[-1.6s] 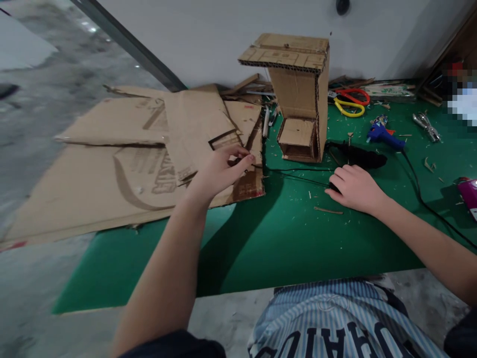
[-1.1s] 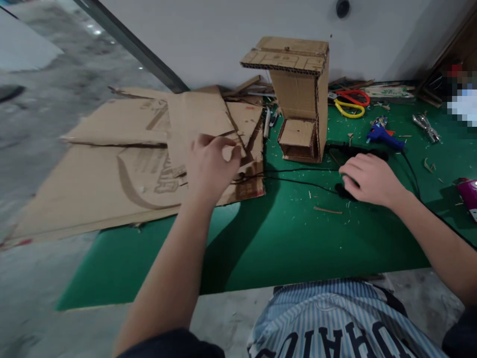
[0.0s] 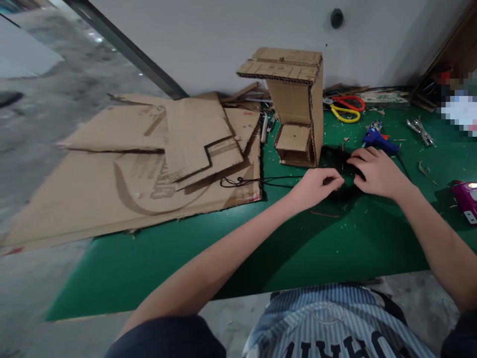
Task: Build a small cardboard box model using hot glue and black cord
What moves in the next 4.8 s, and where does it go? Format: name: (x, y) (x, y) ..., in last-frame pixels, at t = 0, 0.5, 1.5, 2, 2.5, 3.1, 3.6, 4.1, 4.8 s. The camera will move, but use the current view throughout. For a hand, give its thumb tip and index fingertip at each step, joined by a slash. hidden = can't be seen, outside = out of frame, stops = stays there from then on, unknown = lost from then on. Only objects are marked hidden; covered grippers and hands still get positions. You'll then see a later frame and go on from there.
scissors with red and yellow handles: (341, 106) (339, 105) (351, 97) (394, 175) (392, 199) (390, 223) (376, 213) (373, 219) (383, 214)
length of black cord: (265, 181) (260, 181) (248, 182) (242, 181) (241, 182) (240, 182) (239, 182) (236, 183) (241, 182)
left hand: (343, 179)/(340, 188) (336, 183)/(332, 188) (322, 180)/(319, 186) (315, 172)/(314, 178) (313, 169)/(313, 177) (311, 164)/(312, 172) (314, 168)/(313, 177) (308, 163)/(307, 172) (306, 189)/(308, 193)
right hand: (355, 174)/(347, 163) (353, 119)/(348, 116) (353, 106)/(359, 104) (393, 180)/(377, 187) unknown

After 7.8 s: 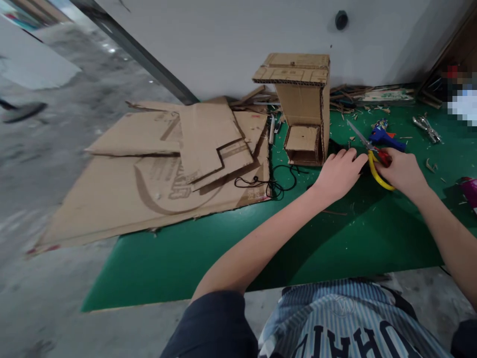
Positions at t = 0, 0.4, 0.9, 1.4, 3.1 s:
scissors with red and yellow handles: (374, 156) (368, 169) (376, 180) stops
bundle of black cord: (344, 151) (355, 134) (337, 124) (321, 118) (343, 69)
left hand: (356, 169)/(362, 162) (348, 139)/(352, 125) (341, 123)/(337, 114) (315, 136)/(315, 116) (214, 89)/(222, 110)
right hand: (374, 163)/(376, 154) (367, 167)/(373, 150) (337, 153)/(320, 91) (344, 136)/(343, 124) (428, 84)/(442, 51)

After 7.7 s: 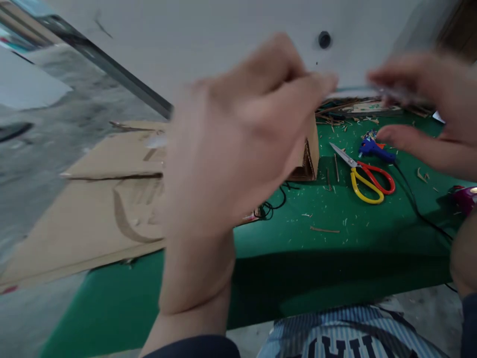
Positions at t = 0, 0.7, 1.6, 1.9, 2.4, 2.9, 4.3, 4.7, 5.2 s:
tall cardboard frame with roof: (310, 144) (310, 144) (310, 144) (310, 144) (310, 144) (287, 117) (309, 122) (307, 117) (304, 108)
small open cardboard box: (300, 166) (300, 166) (300, 166) (300, 166) (300, 166) (300, 166) (312, 164) (310, 156) (306, 141)
translucent glue stick: (356, 92) (386, 123) (393, 137) stops
thin cardboard strip: (324, 230) hidden hidden hidden (257, 199) hidden hidden hidden hidden
left hand: (313, 95)/(322, 92) (331, 224)/(324, 216) (329, 188)/(333, 187) (322, 190)/(328, 190) (258, 190)/(259, 190) (258, 121)/(259, 101) (306, 175)/(285, 120) (302, 165)/(291, 152) (290, 142)/(284, 150)
right hand: (375, 136)/(364, 94) (402, 137)/(398, 148) (339, 170)/(336, 170) (336, 171)/(337, 170) (329, 165)/(329, 162) (328, 170)/(326, 164) (321, 187)/(322, 183) (318, 184)/(320, 181) (317, 186)/(317, 185)

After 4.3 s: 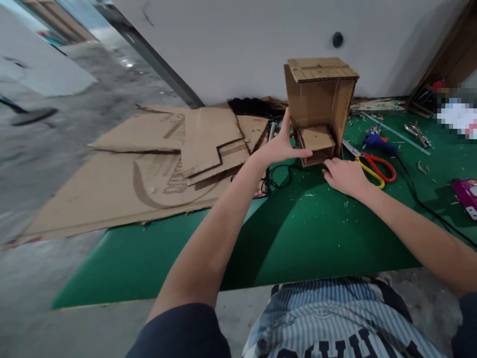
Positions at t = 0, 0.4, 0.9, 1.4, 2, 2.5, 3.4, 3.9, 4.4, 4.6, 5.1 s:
tall cardboard frame with roof: (317, 101) (315, 99) (313, 90) (310, 91) (311, 92) (312, 90) (311, 95) (311, 95) (312, 96) (311, 92) (312, 88)
small open cardboard box: (317, 144) (315, 141) (312, 124) (311, 103) (310, 103) (311, 108) (312, 140) (312, 139) (314, 136) (312, 119) (313, 108)
left hand: (310, 157)/(294, 107) (306, 150)/(297, 139) (298, 124)/(291, 134) (303, 93)/(291, 108) (304, 112)/(292, 123) (298, 123)/(290, 129) (294, 114)/(292, 122) (283, 99)/(275, 85) (290, 106)/(291, 107) (290, 107)/(293, 107) (287, 109)/(290, 109)
right hand: (324, 171)/(325, 169) (321, 168)/(323, 168) (320, 170)/(320, 171) (320, 170)/(319, 171) (320, 170)/(320, 170) (320, 169)/(320, 171) (320, 169)/(314, 158) (318, 171)/(312, 152) (310, 165)/(308, 143) (308, 153)/(305, 123) (308, 152)/(305, 122)

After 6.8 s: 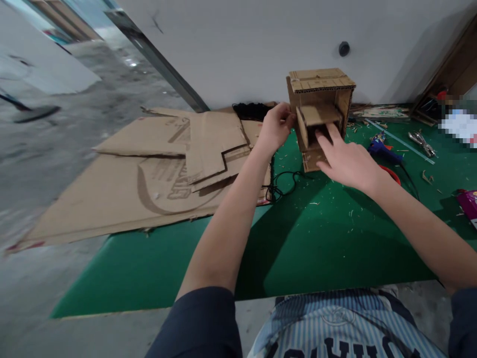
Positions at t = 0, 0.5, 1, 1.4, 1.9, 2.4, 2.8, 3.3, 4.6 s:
length of black cord: (280, 186) (280, 186) (280, 186) (280, 194) (281, 193) (283, 186) (289, 179) (297, 186) (295, 183)
small open cardboard box: (320, 124) (319, 152) stops
left hand: (296, 116)/(295, 118) (293, 118)/(289, 120) (289, 124)/(292, 121) (296, 173)/(294, 176) (301, 177)/(298, 177) (312, 149)/(310, 147) (308, 153)/(305, 159) (315, 146)/(319, 145) (313, 134)/(315, 134)
right hand: (321, 162)/(317, 132) (326, 184)/(326, 175) (317, 176)/(313, 177) (316, 175)/(315, 175) (315, 170)/(314, 168) (322, 145)/(319, 146) (346, 121)/(346, 123) (327, 140)/(324, 142) (335, 178)/(338, 176)

